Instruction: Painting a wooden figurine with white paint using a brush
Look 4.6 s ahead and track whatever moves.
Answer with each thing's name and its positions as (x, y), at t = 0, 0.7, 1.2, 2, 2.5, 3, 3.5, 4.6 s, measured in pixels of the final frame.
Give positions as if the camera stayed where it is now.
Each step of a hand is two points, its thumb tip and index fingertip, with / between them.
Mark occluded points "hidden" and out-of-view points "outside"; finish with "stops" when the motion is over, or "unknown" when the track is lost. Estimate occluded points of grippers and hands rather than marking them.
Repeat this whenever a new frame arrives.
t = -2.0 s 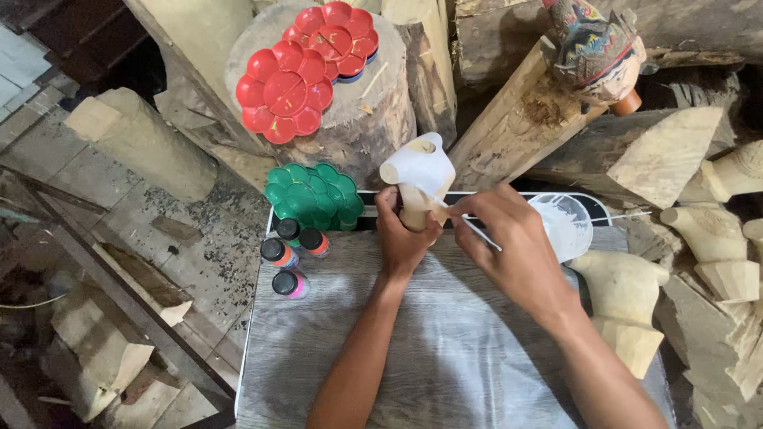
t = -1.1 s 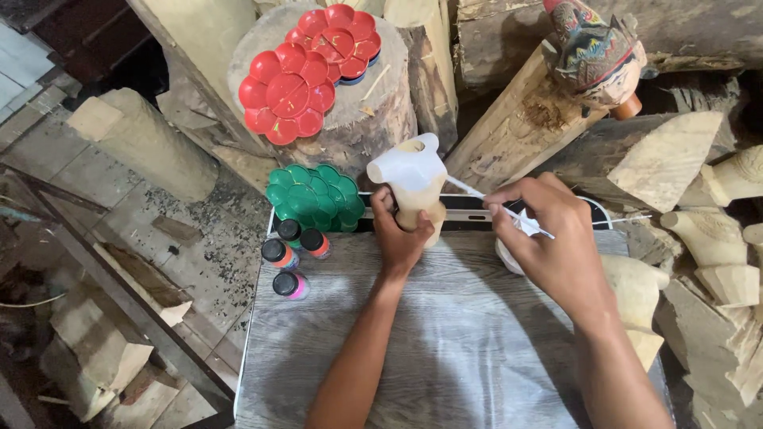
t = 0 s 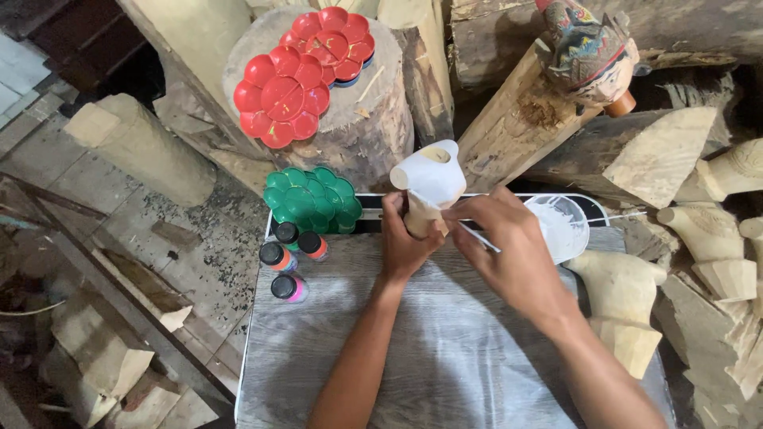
thin white paintbrush: (459, 224) (498, 205) (498, 207) (508, 201) (498, 206) (496, 204) (497, 207) (485, 211)
left hand: (438, 226)/(406, 192) (430, 222)/(396, 191) (428, 222)/(396, 192) (423, 220)/(403, 195) (431, 215)/(402, 189) (430, 214)/(403, 188) (436, 214)/(402, 185) (440, 216)/(404, 185)
right hand: (457, 231)/(449, 222) (496, 206)/(492, 200) (489, 212)/(488, 204) (503, 205)/(500, 202) (492, 207)/(488, 206) (489, 203)/(488, 204) (485, 209)/(479, 198) (479, 215)/(475, 210)

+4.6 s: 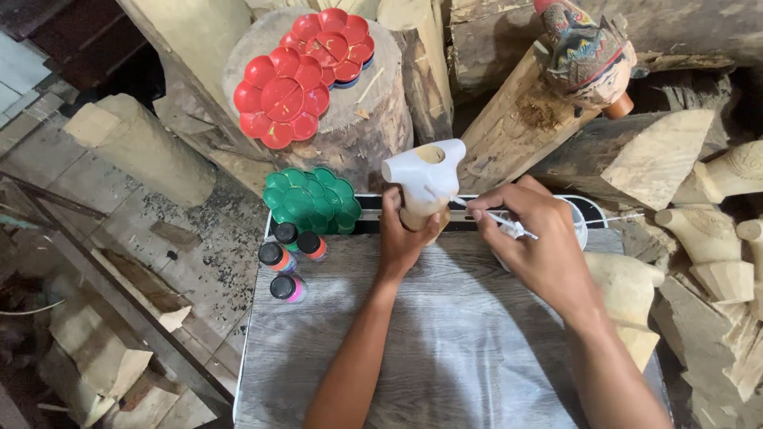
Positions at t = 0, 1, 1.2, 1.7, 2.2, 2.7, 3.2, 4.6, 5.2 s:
thin white paintbrush: (483, 212) (488, 208) (499, 199) (491, 208) (490, 206) (496, 200) (610, 227) (547, 224) (627, 205)
right hand: (477, 215)/(473, 211) (483, 211)/(480, 203) (494, 204)/(493, 197) (480, 214)/(476, 204) (482, 210)/(475, 200) (489, 204)/(487, 196) (587, 234)/(585, 228) (538, 234)/(531, 241) (607, 199)/(588, 196)

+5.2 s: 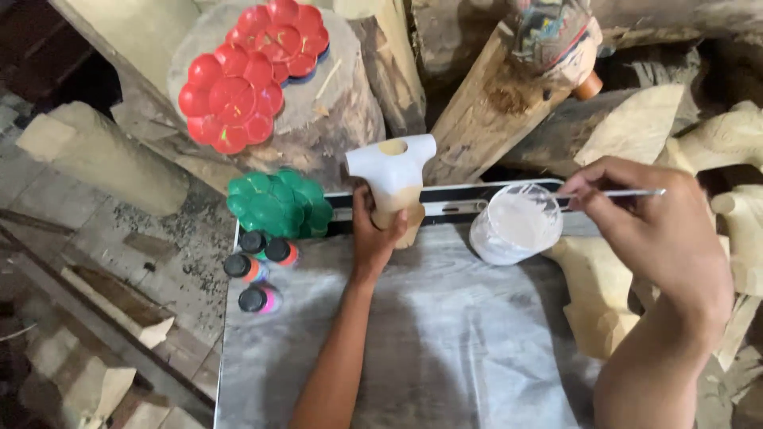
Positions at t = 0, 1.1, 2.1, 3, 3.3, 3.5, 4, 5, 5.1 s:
thin white paintbrush: (600, 194) (447, 208) (544, 209) (475, 204) (446, 211) (442, 210) (450, 204) (451, 209) (436, 214)
right hand: (580, 189)/(560, 187) (442, 213)/(435, 208) (529, 215)/(526, 212) (464, 207)/(459, 202) (434, 214)/(428, 209) (434, 212)/(426, 208) (444, 204)/(435, 201) (443, 211)/(433, 208) (431, 219)/(422, 211)

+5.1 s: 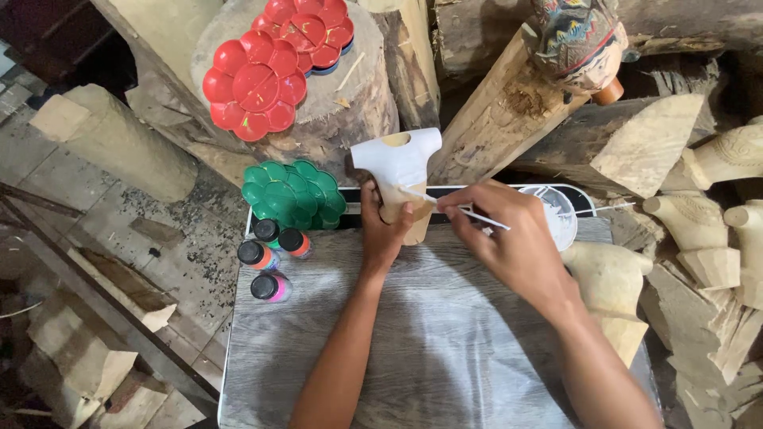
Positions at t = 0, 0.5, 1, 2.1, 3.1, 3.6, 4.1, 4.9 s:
thin white paintbrush: (454, 209) (454, 208) (469, 193) (468, 204) (467, 195) (479, 187) (474, 193) (473, 192)
right hand: (449, 213)/(441, 205) (443, 210)/(436, 201) (462, 193)/(457, 189) (457, 203)/(449, 201) (460, 196)/(455, 192) (475, 187)/(466, 184) (465, 189)/(453, 185) (467, 190)/(459, 188)

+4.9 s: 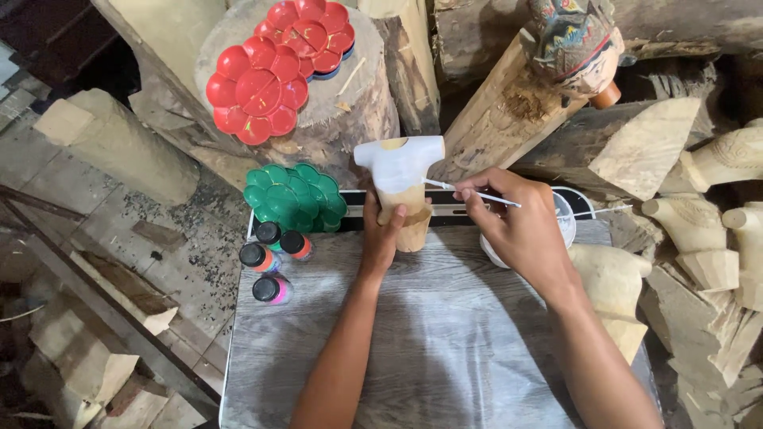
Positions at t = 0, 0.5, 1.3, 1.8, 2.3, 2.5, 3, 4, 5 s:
thin white paintbrush: (471, 193) (471, 195) (448, 208) (458, 205) (465, 200) (473, 195) (455, 204) (450, 212) (470, 192)
right hand: (465, 191)/(457, 189) (461, 191)/(456, 188) (438, 208)/(430, 203) (448, 205)/(444, 200) (455, 199)/(451, 195) (468, 193)/(462, 192) (451, 205)/(444, 198) (440, 213)/(436, 207) (464, 190)/(457, 188)

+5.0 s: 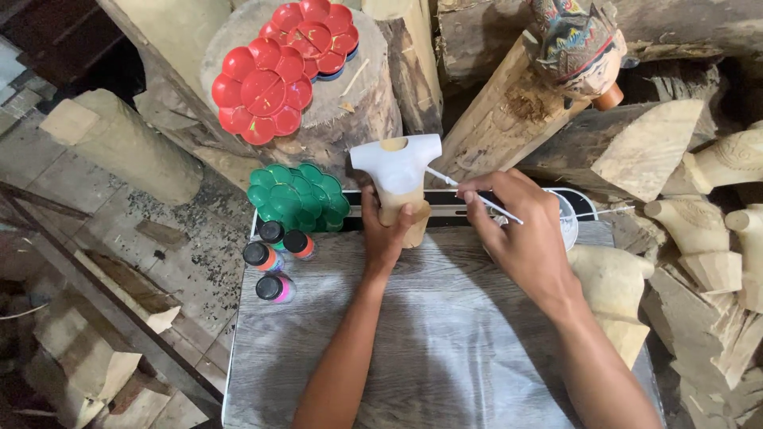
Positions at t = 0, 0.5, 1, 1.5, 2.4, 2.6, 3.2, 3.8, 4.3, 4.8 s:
thin white paintbrush: (472, 194) (456, 209) (467, 195) (452, 213) (460, 197) (468, 193) (469, 194) (472, 191) stops
left hand: (412, 208)/(387, 185) (411, 206)/(385, 185) (410, 205)/(383, 184) (411, 203)/(382, 182) (412, 206)/(386, 181) (409, 202)/(385, 172) (394, 203)/(400, 182) stops
right hand: (467, 193)/(460, 190) (450, 213)/(445, 206) (461, 196)/(457, 194) (442, 215)/(440, 210) (452, 198)/(449, 196) (463, 192)/(457, 189) (463, 190)/(456, 189) (467, 187)/(461, 185) (472, 185)/(464, 182) (473, 185)/(467, 185)

